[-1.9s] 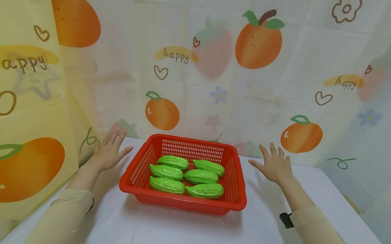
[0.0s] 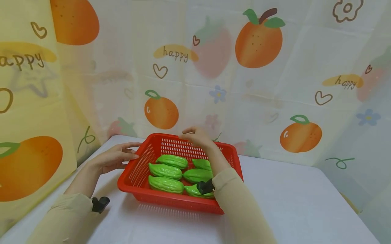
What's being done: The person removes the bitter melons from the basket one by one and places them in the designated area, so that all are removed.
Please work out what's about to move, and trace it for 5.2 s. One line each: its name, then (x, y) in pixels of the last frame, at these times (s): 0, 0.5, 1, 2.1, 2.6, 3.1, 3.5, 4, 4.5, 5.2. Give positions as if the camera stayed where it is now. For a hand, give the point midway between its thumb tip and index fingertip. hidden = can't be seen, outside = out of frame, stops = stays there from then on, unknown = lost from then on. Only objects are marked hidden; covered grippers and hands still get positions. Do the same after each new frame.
green bitter melon: (173, 161) (173, 161) (173, 161) (172, 161) (173, 160) (176, 156) (181, 145) (190, 128) (209, 122) (237, 130)
right hand: (177, 134) (173, 142) (170, 150) (174, 160) (174, 158) (176, 154) (181, 144) (191, 129) (211, 123) (238, 133)

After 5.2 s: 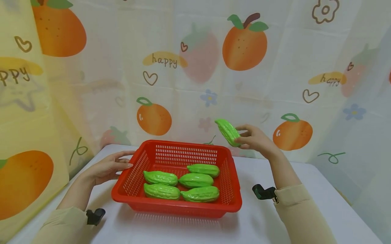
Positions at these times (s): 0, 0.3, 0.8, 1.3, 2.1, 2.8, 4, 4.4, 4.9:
green bitter melon: (229, 132) (240, 140) (248, 151) (252, 161) (253, 172) (254, 175) stops
right hand: (230, 135) (241, 142) (248, 154) (253, 165) (254, 174) (254, 176) (256, 176) (259, 167) (252, 152)

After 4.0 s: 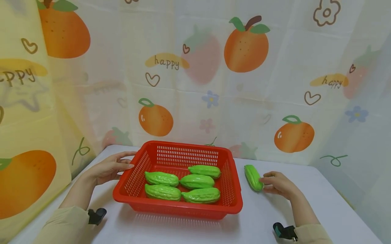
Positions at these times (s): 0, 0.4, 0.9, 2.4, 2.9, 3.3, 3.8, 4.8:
right hand: (257, 177) (261, 169) (253, 154) (208, 133) (188, 139) (179, 146) (169, 151) (162, 164)

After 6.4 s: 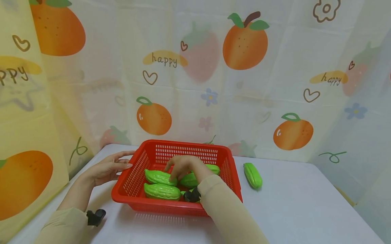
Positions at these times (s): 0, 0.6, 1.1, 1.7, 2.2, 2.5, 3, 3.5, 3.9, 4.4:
green bitter melon: (161, 178) (162, 177) (162, 171) (163, 162) (171, 154) (176, 150) (185, 142) (200, 137) (211, 137) (224, 138)
right hand: (164, 176) (164, 176) (163, 170) (165, 162) (173, 155) (178, 151) (188, 144) (203, 140) (214, 139) (227, 142)

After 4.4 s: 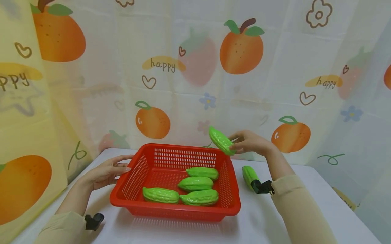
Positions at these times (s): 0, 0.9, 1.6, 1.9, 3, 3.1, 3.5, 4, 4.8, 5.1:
green bitter melon: (222, 141) (250, 151) (263, 162) (266, 168) (269, 178) (269, 178) (269, 179) stops
right hand: (225, 145) (250, 154) (262, 165) (265, 170) (269, 180) (269, 180) (269, 181) (270, 181) (275, 171) (274, 164)

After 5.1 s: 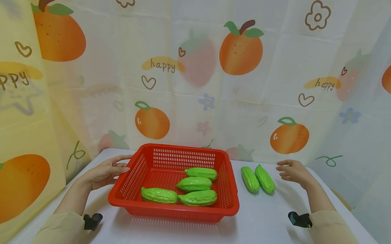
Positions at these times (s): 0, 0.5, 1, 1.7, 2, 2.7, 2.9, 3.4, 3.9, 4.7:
right hand: (273, 165) (262, 158) (245, 153) (220, 157) (208, 162) (183, 176) (178, 178) (165, 181) (162, 185) (162, 195)

